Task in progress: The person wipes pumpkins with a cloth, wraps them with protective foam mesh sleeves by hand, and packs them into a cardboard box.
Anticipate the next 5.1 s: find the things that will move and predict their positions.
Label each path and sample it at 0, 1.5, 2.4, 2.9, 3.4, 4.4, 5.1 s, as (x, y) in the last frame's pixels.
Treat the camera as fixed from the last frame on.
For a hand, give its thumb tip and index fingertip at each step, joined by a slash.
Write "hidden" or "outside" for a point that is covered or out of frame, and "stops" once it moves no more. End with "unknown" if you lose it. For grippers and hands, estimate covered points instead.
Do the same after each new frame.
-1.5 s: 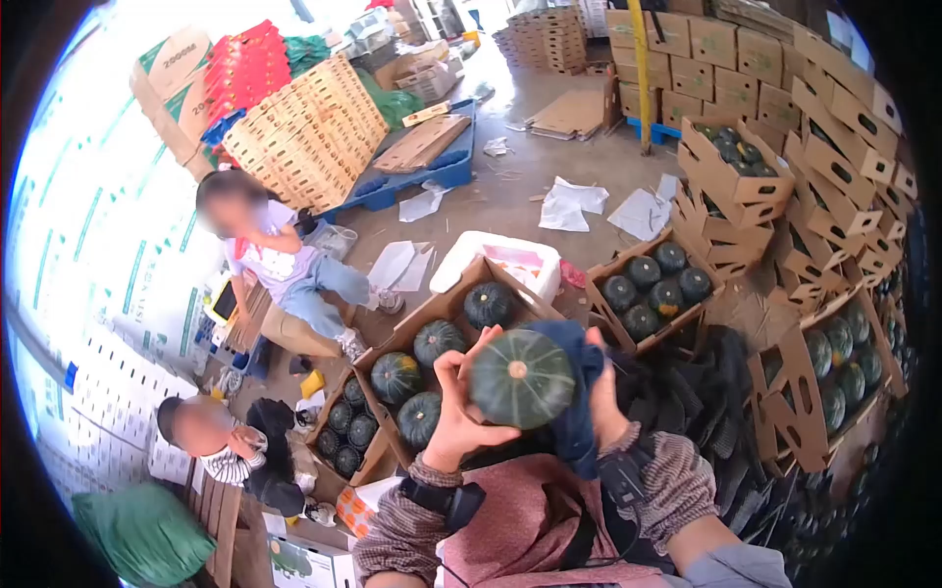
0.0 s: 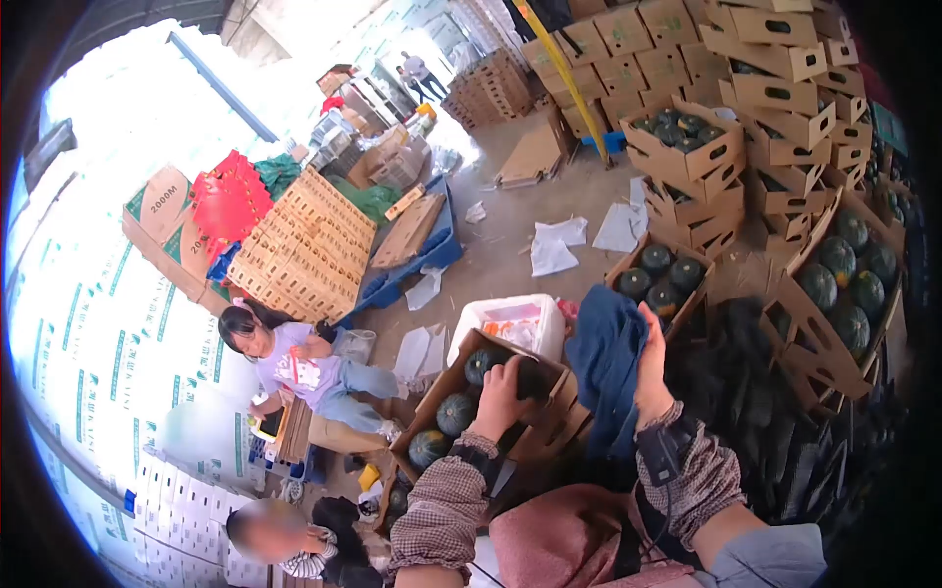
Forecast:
dark blue cloth: (608, 365) (562, 429) (571, 398) (555, 391) (574, 377) (589, 360) (531, 380)
green striped pumpkin: (527, 381) (584, 356) (530, 391) stops
green striped pumpkin: (441, 482) (441, 482) (427, 489) (407, 471) (437, 474) (451, 481) (451, 481)
dark green pumpkin: (483, 366) (483, 366) (483, 366) (483, 366) (483, 366) (454, 358) (478, 399)
left hand: (528, 398)/(513, 360) (584, 396)/(514, 349) (483, 461)/(451, 439) (379, 480)/(404, 445) (434, 462)/(433, 451) (422, 356)/(448, 340) (479, 413)/(462, 381)
right hand: (644, 303)/(600, 298) (609, 329)/(558, 328) (590, 324)/(560, 343) (598, 320)/(547, 336) (617, 310)/(571, 317) (632, 300)/(590, 306) (486, 405)/(494, 374)

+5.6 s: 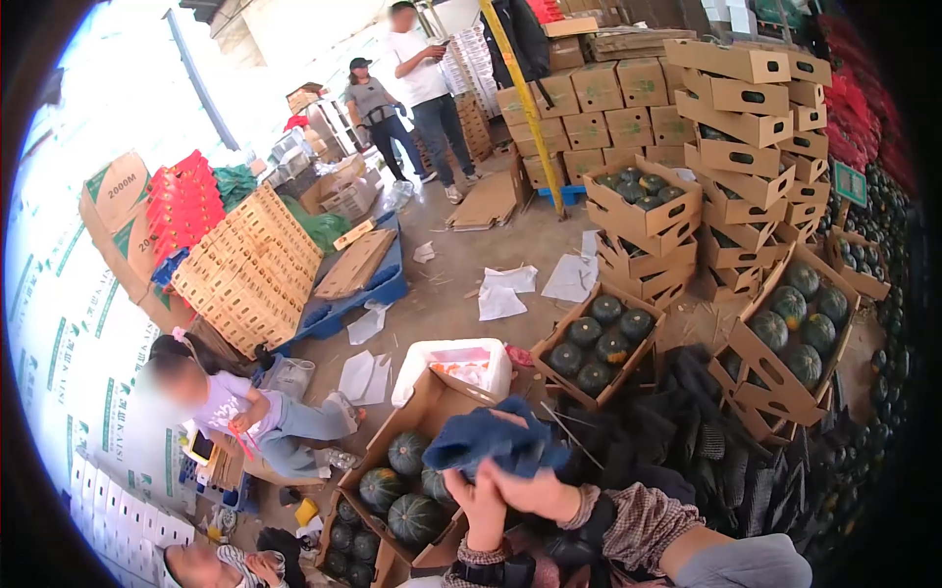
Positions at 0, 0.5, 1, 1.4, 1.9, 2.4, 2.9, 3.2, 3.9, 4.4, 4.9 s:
dark blue cloth: (493, 441) (473, 479) (520, 470) (506, 500) (533, 423) (570, 439) (594, 404) (588, 400) (545, 437) (627, 367) (628, 394)
dark green pumpkin: (492, 439) (525, 443) (519, 445) (513, 446) (506, 448) (507, 443) (543, 445) (549, 438) (467, 392) (480, 404) (480, 404)
left hand: (483, 460)/(463, 442) (518, 463)/(482, 425) (500, 464)/(462, 442) (454, 456)/(468, 442) (520, 464)/(485, 427) (532, 456)/(474, 431) (547, 455)/(517, 416) (565, 466)/(520, 428) (485, 397)/(445, 381) (522, 463)/(524, 402) (618, 450)/(607, 415)
right hand: (482, 457)/(489, 420) (533, 417)/(503, 420) (488, 495)/(480, 453) (482, 501)/(477, 464) (531, 412)/(511, 415) (547, 418)/(511, 422) (587, 386)/(546, 401) (571, 387)/(541, 404) (524, 416)/(504, 426) (549, 412)/(548, 389) (602, 453)/(586, 424)

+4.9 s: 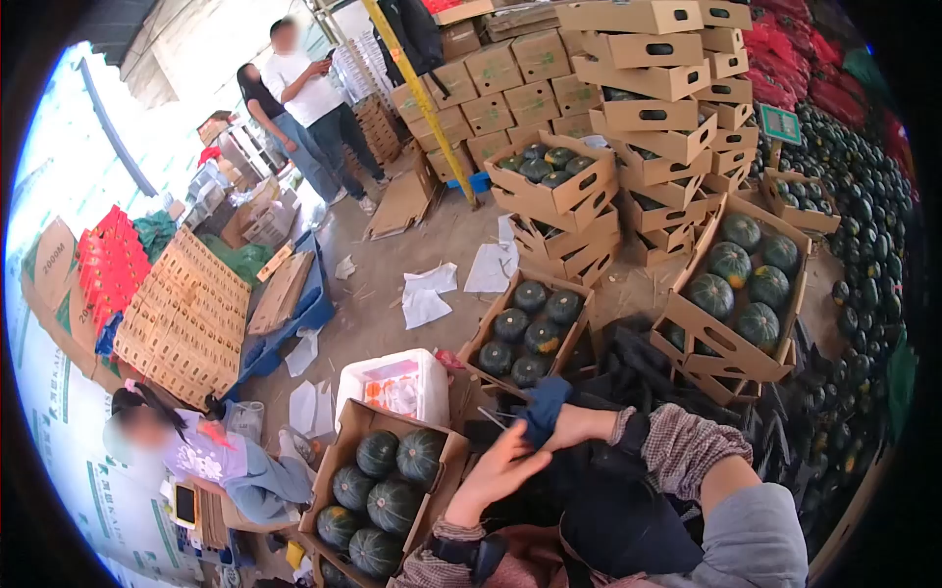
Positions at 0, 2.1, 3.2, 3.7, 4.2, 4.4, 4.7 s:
dark blue cloth: (543, 409) hidden hidden (527, 342) stops
left hand: (550, 463)/(533, 425) (677, 462)/(684, 427) unknown
right hand: (541, 460)/(518, 432) (776, 491)/(780, 496) unknown

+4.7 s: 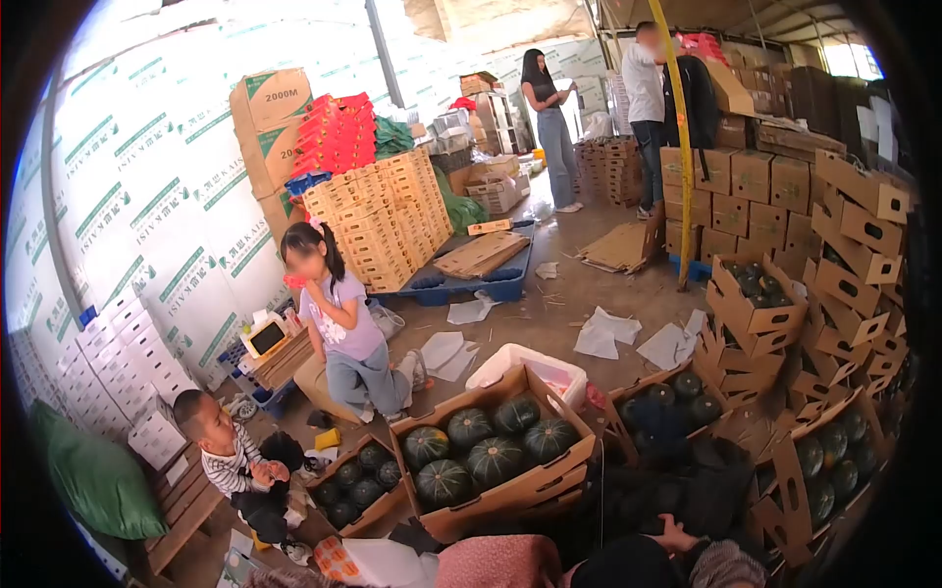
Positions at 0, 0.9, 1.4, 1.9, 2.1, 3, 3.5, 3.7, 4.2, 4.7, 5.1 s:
green striped pumpkin: (496, 462) (496, 462) (496, 462) (496, 462) (496, 462) (496, 462) (475, 464) (467, 465) (445, 467) (441, 457) (441, 460)
black foam mesh sleeve: hidden hidden (526, 527) hidden hidden (485, 506) (491, 453) (461, 444) (440, 476) (435, 471) (435, 479)
left hand: outside (611, 548)/(596, 533) (522, 535)/(518, 531) (523, 566)/(530, 548) (495, 561)/(493, 547) (462, 501)/(476, 518) (484, 429)/(482, 435) (445, 419)/(442, 422) (412, 436)/(416, 445) (433, 457)/(427, 428) (429, 479)/(424, 440)
right hand: (641, 539)/(665, 520) (624, 524)/(633, 545) (533, 533)/(533, 518) (550, 539)/(548, 516) (533, 527)/(540, 499) (519, 465)/(512, 479) (502, 435)/(501, 442) (483, 422)/(479, 429) (467, 434)/(470, 440) (468, 443)/(474, 433) (473, 461)/(464, 440)

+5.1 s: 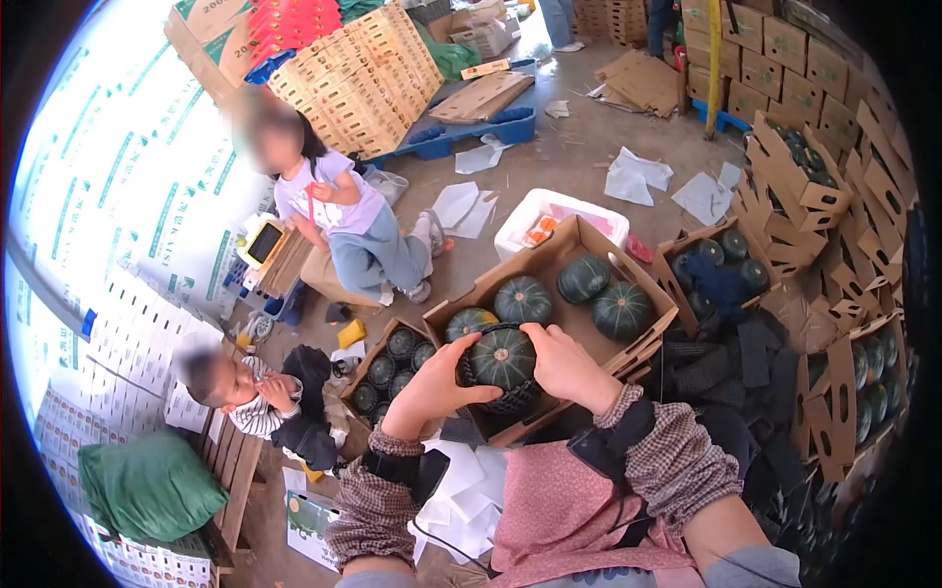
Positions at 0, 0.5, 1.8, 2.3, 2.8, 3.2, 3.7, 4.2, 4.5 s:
dark green pumpkin: (583, 278) (583, 278) (563, 354) (577, 351) (562, 346) stops
green striped pumpkin: (502, 359) (507, 359) (565, 277) (577, 269) stops
black foam mesh sleeve: (503, 392) (501, 391) (555, 287) (583, 291) stops
black foam mesh sleeve: hidden hidden hidden hidden hidden hidden hidden (674, 385) (685, 416)
left hand: (496, 394)/(476, 337) (500, 385)/(480, 325) (553, 369)/(553, 330) (584, 363)/(574, 327) (544, 377)/(551, 353) (564, 370)/(555, 348) (668, 473)/(668, 456) (654, 450)/(652, 434) (673, 434)/(682, 400)
right hand: (544, 356)/(527, 328) (534, 357)/(540, 313) (577, 304)/(548, 254) (722, 335)/(726, 331) (683, 385)/(691, 370) (680, 390)/(690, 380) (674, 405)/(685, 390) (702, 377)/(708, 367) (701, 427)/(721, 402)

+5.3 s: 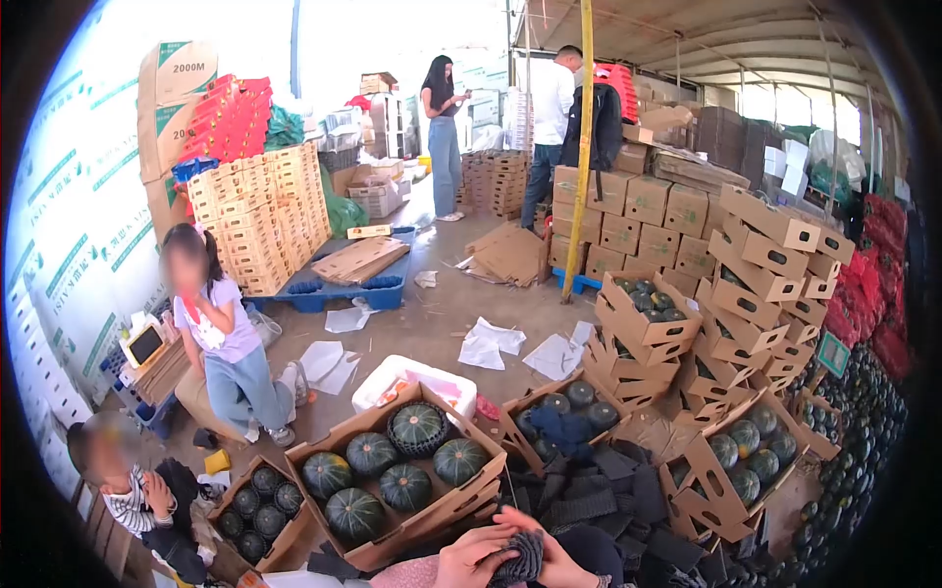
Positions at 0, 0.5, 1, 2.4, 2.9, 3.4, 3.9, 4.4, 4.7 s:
dark green pumpkin: (406, 487) (406, 487) (406, 487) (360, 437) (357, 428) (392, 457) (416, 480) stops
green ribbed pumpkin: (371, 453) (371, 453) (371, 453) (371, 453) (371, 453) (371, 453) (371, 453) (382, 448) (394, 488)
black foam mesh sleeve: (518, 559) (450, 566) (394, 555) (350, 437) (350, 434) (382, 461) (424, 487) stops
left hand: (511, 555)/(513, 541) (458, 586)/(458, 575) (394, 570)/(421, 569) (327, 415)/(321, 414) (346, 441)/(343, 414) (385, 486)/(361, 429) (382, 491)/(382, 446) (392, 472)/(373, 426) (402, 526)/(396, 514)
right hand: (509, 554)/(508, 525) (472, 568)/(477, 558) (473, 537)/(456, 537) (381, 412)/(394, 409) (381, 428)/(374, 411) (424, 438)/(415, 438) (483, 462)/(485, 455) (504, 548)/(508, 547) (506, 549)/(508, 547)

